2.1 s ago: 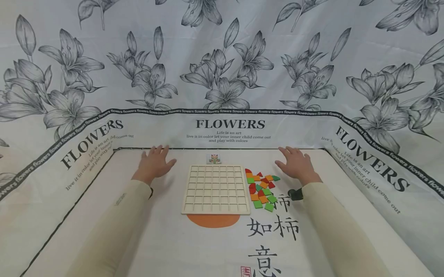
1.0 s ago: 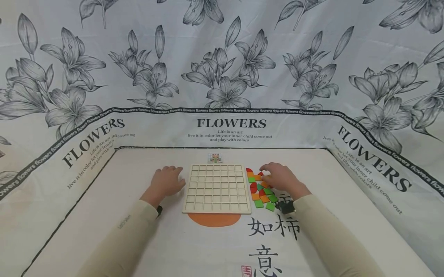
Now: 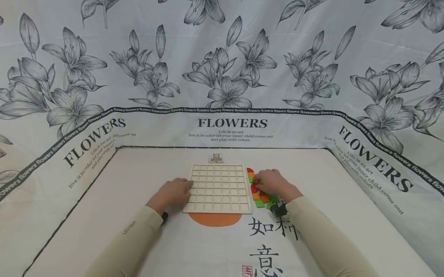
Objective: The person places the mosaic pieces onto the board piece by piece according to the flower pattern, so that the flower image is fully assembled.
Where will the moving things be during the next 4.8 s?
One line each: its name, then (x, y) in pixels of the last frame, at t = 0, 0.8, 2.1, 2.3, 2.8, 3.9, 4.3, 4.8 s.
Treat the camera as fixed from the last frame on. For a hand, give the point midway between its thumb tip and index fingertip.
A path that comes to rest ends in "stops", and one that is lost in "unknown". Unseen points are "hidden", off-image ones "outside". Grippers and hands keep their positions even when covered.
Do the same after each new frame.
red quarter-circle mosaic piece: hidden (255, 181) (237, 172) (232, 170) (225, 165) (213, 170) (210, 172) (209, 173)
right hand: (260, 184) (259, 185) (244, 173) (238, 169) (232, 162) (218, 166) (215, 167) (215, 170)

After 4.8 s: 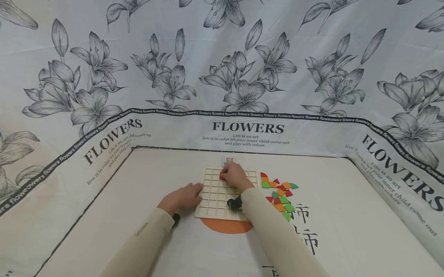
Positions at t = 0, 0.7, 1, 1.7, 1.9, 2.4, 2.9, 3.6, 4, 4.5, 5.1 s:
red quarter-circle mosaic piece: (264, 175) (264, 175) (264, 175) (264, 175) (264, 174) (261, 172) (256, 168) (250, 169) (246, 170) (240, 172) (238, 178)
right hand: (228, 175) (235, 176) (251, 174) (273, 174) (271, 175) (267, 173) (261, 170) (254, 167) (251, 170) (245, 171) (244, 174)

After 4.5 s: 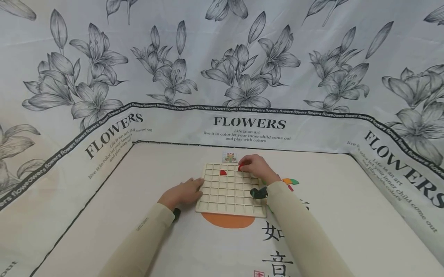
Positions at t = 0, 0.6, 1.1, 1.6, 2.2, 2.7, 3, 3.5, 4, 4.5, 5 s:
red triangle mosaic piece: (277, 177) (277, 177) (277, 177) (277, 177) (277, 177) (277, 177) (277, 177) (277, 177) (278, 176) (274, 172) (258, 168)
right hand: (246, 166) (245, 170) (244, 173) (247, 173) (247, 173) (252, 167) (269, 167) (283, 176) (284, 178) (279, 172) (265, 168)

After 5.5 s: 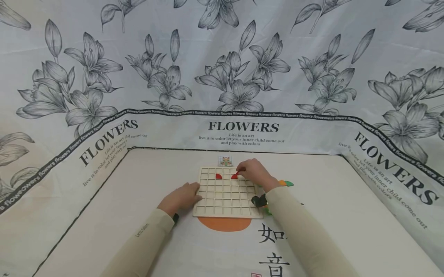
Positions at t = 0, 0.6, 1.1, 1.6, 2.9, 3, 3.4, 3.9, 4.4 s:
red triangle mosaic piece: (237, 173) (228, 174) (226, 176) (226, 176) hidden hidden (226, 176) stops
right hand: (244, 173) (235, 174) (233, 176) (232, 179) (232, 176) (232, 176) (234, 175) (251, 172) (266, 177)

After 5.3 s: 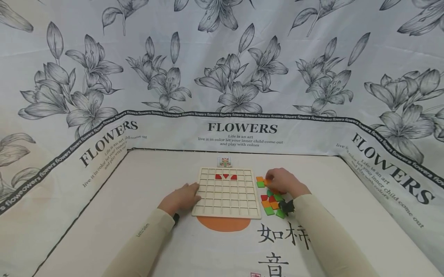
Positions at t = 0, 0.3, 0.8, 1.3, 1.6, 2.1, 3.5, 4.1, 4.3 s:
orange square mosaic piece: (266, 182) (261, 179) (246, 178) (233, 181) (229, 182) stops
right hand: (272, 183) (266, 179) (251, 179) (238, 181) (234, 182) (232, 184) (236, 180) (254, 173) (260, 173)

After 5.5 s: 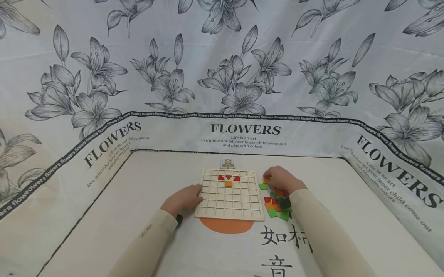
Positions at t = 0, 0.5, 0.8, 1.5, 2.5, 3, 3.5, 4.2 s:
orange mosaic piece: (266, 181) (267, 179) (262, 177) (247, 180) (238, 185) stops
right hand: (272, 181) (271, 180) (266, 179) (253, 181) (243, 187) (242, 185) stops

